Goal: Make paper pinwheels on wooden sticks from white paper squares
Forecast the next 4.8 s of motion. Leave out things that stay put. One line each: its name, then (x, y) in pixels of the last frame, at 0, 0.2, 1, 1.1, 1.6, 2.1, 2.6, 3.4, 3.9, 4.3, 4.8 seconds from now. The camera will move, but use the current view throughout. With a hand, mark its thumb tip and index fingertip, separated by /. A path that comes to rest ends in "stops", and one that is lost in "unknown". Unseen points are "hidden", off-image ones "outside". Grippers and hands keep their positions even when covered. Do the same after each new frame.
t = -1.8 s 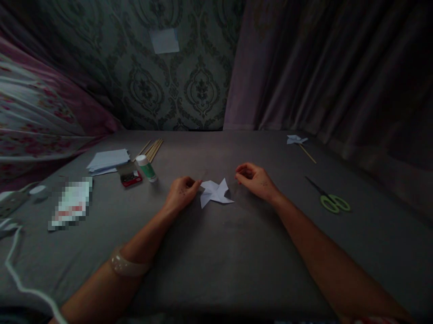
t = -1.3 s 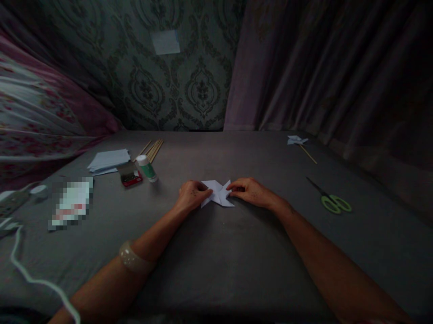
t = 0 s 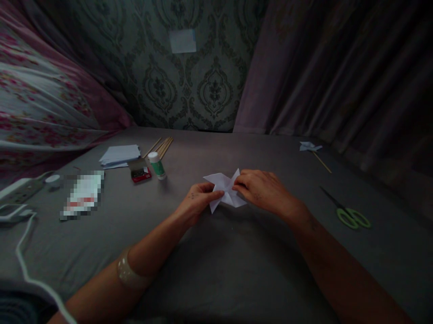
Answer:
white paper pinwheel: (225, 190) (225, 190) (224, 191) (224, 191) (224, 191) (224, 190) (223, 191) (216, 186) (218, 188) stops
left hand: (226, 193)/(224, 193) (227, 194)/(224, 193) (227, 193)/(225, 192) (227, 193)/(225, 192) (226, 193)/(223, 193) (225, 193)/(223, 192) (224, 194)/(222, 193) (217, 188)/(215, 186) (221, 191)/(222, 186) (222, 192)/(222, 187) (220, 191)/(218, 188)
right hand: (235, 187)/(235, 188) (235, 187)/(235, 188) (234, 186)/(235, 188) (234, 186)/(235, 188) (233, 187)/(234, 189) (232, 187)/(234, 189) (231, 188)/(233, 190) (224, 187)/(221, 188) (223, 192)/(220, 193) (225, 190)/(224, 191) (242, 181)/(243, 182)

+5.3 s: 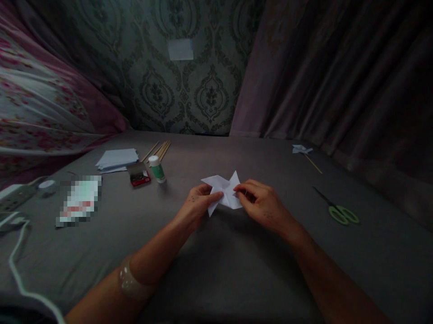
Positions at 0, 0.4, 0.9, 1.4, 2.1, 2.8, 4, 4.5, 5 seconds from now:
small metal pin: (235, 193) (232, 193) hidden hidden hidden hidden hidden (224, 196) (225, 196)
right hand: (240, 194)/(232, 194) (236, 194)/(230, 194) (235, 193)/(234, 198) (236, 192)/(236, 198) (234, 193)/(234, 198) (232, 188)/(225, 187) (227, 199)/(224, 199) (228, 196)/(227, 196) (228, 194)/(227, 196)

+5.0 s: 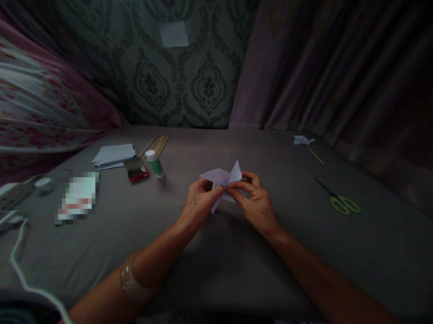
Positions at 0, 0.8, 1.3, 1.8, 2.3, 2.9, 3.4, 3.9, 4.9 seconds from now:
small metal pin: (225, 189) hidden hidden hidden hidden hidden hidden (229, 187) (248, 183)
right hand: (228, 187)/(227, 189) (228, 188)/(228, 189) (229, 188)/(228, 190) (228, 188)/(230, 188) (228, 186)/(240, 171) (231, 186)/(231, 184) (232, 184)/(242, 174) (234, 186)/(231, 185) (247, 174)/(245, 175)

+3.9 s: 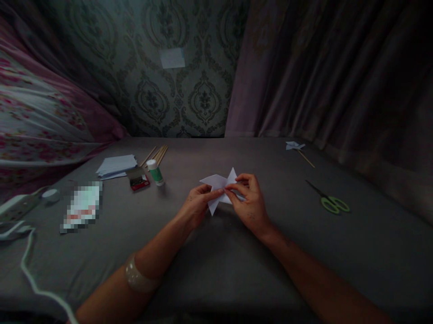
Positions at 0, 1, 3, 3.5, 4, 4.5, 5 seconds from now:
white paper pinwheel: (222, 190) (220, 188) hidden (195, 172) (199, 177) stops
small metal pin: (224, 191) (241, 187) hidden hidden (226, 197) stops
right hand: (229, 189)/(226, 189) (240, 178)/(238, 179) unknown

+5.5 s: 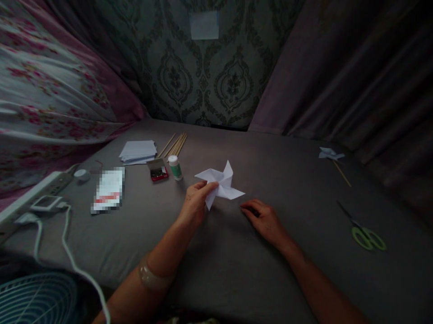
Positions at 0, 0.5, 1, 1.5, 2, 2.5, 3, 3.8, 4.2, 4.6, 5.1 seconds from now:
white paper pinwheel: (221, 184) (218, 184) (223, 186) (229, 191) (229, 191) (230, 191) (229, 192) (220, 187) stops
left hand: (219, 184)/(217, 184) (217, 185)/(216, 186) (222, 187)/(221, 188) (230, 192)/(228, 192) (229, 191)/(228, 192) (231, 194)/(230, 191) (230, 193)/(229, 193) (220, 189)/(219, 188) (219, 188)/(217, 188) (219, 187)/(217, 187) (222, 188)/(221, 190)
right hand: (244, 209)/(240, 209) (242, 208)/(237, 209) (247, 194)/(243, 194) (230, 191)/(230, 194) (231, 189)/(230, 193) (231, 188)/(231, 192) (230, 189)/(230, 194) (249, 210)/(245, 210) (245, 204)/(242, 206) (248, 202)/(245, 204) (226, 193)/(224, 193)

